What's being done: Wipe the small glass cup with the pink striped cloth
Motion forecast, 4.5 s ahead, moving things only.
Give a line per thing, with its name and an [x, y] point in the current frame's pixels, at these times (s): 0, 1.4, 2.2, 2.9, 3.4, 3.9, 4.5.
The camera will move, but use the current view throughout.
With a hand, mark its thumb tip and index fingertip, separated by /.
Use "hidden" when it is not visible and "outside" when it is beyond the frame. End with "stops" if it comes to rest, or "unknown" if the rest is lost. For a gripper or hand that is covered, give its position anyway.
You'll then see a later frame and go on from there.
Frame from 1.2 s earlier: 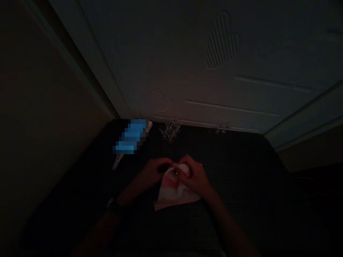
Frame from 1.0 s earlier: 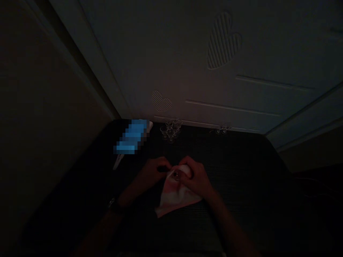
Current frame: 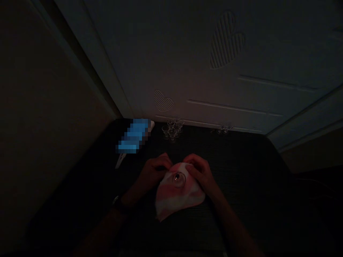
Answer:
pink striped cloth: [178, 191] [178, 183] [185, 177] [176, 176] [181, 166] [187, 165] [181, 170]
small glass cup: [178, 178] [179, 168] [179, 166] [175, 155] [170, 152] [177, 159] hidden
left hand: [175, 172]/[173, 174] [172, 166]/[170, 166] [170, 165]/[173, 165] [169, 162]/[169, 161] [164, 159]/[165, 158] [172, 164]/[172, 163] [171, 165]/[175, 165]
right hand: [187, 167]/[184, 166] [184, 167]/[185, 168] [190, 159]/[189, 161] [183, 163]/[181, 159] [195, 158]/[193, 151] [199, 153]/[196, 147] [188, 159]/[183, 154]

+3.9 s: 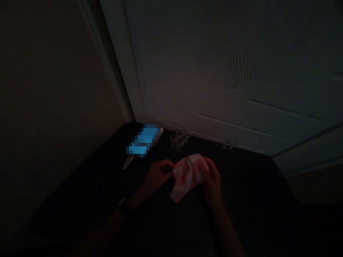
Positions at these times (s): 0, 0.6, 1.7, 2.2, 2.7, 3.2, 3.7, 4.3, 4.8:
pink striped cloth: [189, 176] [183, 180] [184, 190] [180, 186] [180, 186] [181, 182] [182, 183] [183, 179] [179, 184]
left hand: [175, 172]/[175, 171] [174, 174]/[177, 174] [179, 178]/[182, 178] [173, 174]/[178, 173] [171, 171]/[178, 169] [170, 171]/[175, 169] [174, 171]/[176, 168] [174, 170]/[176, 167] [173, 173]/[178, 171]
right hand: [203, 166]/[200, 160] [191, 171]/[187, 164] [192, 169]/[189, 176] [186, 174]/[188, 166] [185, 177]/[188, 167] [187, 177]/[188, 165] [193, 172]/[192, 172] [197, 168]/[193, 163] [185, 175]/[184, 166]

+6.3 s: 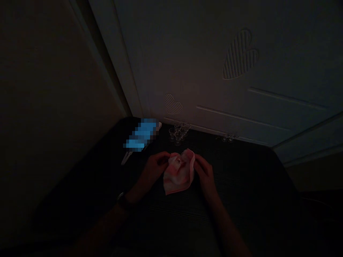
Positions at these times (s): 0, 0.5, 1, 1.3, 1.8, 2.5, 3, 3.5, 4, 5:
pink striped cloth: [179, 173] [177, 175] [179, 175] [179, 176] [178, 175] [179, 178] [181, 181] [187, 178] [182, 176] [181, 177]
left hand: [170, 164]/[173, 160] [172, 166]/[176, 165] [172, 167]/[176, 166] [172, 167]/[175, 164] [172, 164]/[174, 160] [173, 169]/[178, 168] [177, 172]/[182, 172] [175, 171]/[180, 171] [172, 167]/[175, 165] [170, 165]/[173, 163]
right hand: [193, 162]/[189, 155] [185, 166]/[184, 157] [192, 163]/[184, 162] [192, 162]/[185, 163] [193, 162]/[188, 165] [188, 165]/[185, 162] [192, 163]/[187, 169] [200, 157]/[196, 166] [197, 161]/[188, 158] [202, 160]/[199, 153]

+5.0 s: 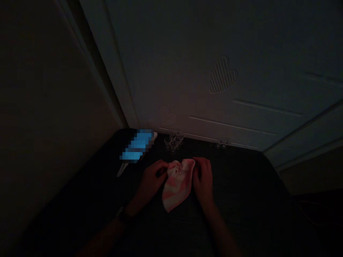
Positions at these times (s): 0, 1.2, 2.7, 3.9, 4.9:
pink striped cloth: [178, 185] [177, 171] [174, 167] [175, 174] [177, 182]
small glass cup: [178, 168] [191, 164] [194, 168] [184, 171] [200, 170]
left hand: [167, 173]/[170, 171] [167, 166]/[168, 165] [162, 166]/[165, 159] [164, 166]/[165, 161] [179, 192]/[184, 171]
right hand: [198, 167]/[194, 160] [195, 166]/[195, 162] [191, 169]/[192, 164] [183, 175]/[182, 166] [195, 168]/[197, 165]

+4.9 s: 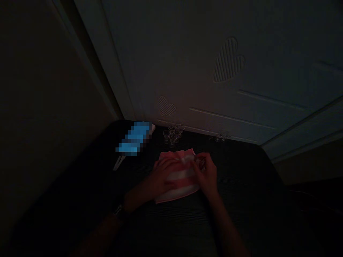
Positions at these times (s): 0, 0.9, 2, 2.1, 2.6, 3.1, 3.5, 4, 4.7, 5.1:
pink striped cloth: [177, 176] [180, 176] [182, 179] [183, 179] [181, 179] [182, 181] [182, 181] [183, 179] [183, 181] [183, 183]
small glass cup: [200, 163] [191, 166] [192, 161] [205, 161] [190, 162] [183, 160] [183, 164] [183, 166] [185, 165] [186, 168]
left hand: [178, 185]/[183, 165] [177, 184]/[179, 158] [176, 187]/[172, 157] [176, 188]/[172, 157] [173, 184]/[172, 156] [188, 166]/[189, 162] [179, 167]/[182, 160] [180, 166]/[183, 165] [180, 167]/[185, 165] [181, 167]/[185, 166]
right hand: [195, 162]/[197, 158] [189, 168]/[190, 166] [188, 163]/[189, 157] [199, 163]/[200, 158] [188, 167]/[184, 162] [188, 170]/[186, 161] [190, 168]/[190, 162] [203, 160]/[204, 152] [192, 166]/[192, 169] [196, 164]/[196, 167]

